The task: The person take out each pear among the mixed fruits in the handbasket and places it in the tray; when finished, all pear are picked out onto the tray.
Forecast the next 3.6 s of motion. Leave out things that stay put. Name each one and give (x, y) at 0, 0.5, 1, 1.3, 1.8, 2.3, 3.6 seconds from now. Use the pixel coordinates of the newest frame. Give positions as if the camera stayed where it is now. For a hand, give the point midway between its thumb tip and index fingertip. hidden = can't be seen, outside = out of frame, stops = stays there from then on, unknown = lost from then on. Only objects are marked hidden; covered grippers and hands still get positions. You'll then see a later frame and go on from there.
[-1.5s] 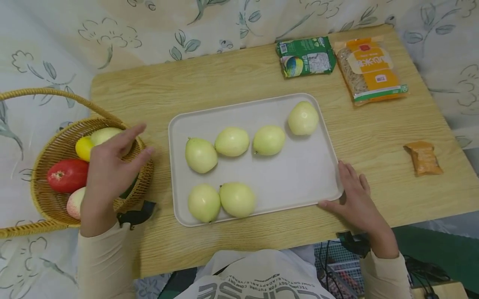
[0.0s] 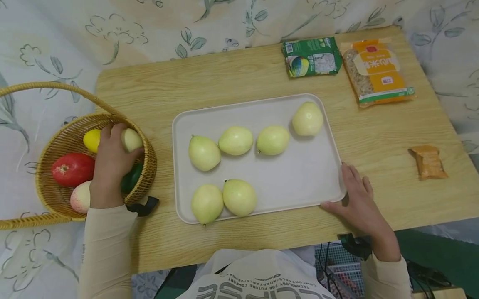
pale yellow-green pear: (124, 140) (125, 143) (125, 140) (159, 137) (204, 139) (249, 157) (271, 172)
left hand: (133, 137) (131, 137) (126, 135) (159, 134) (204, 138) (249, 155) (272, 171)

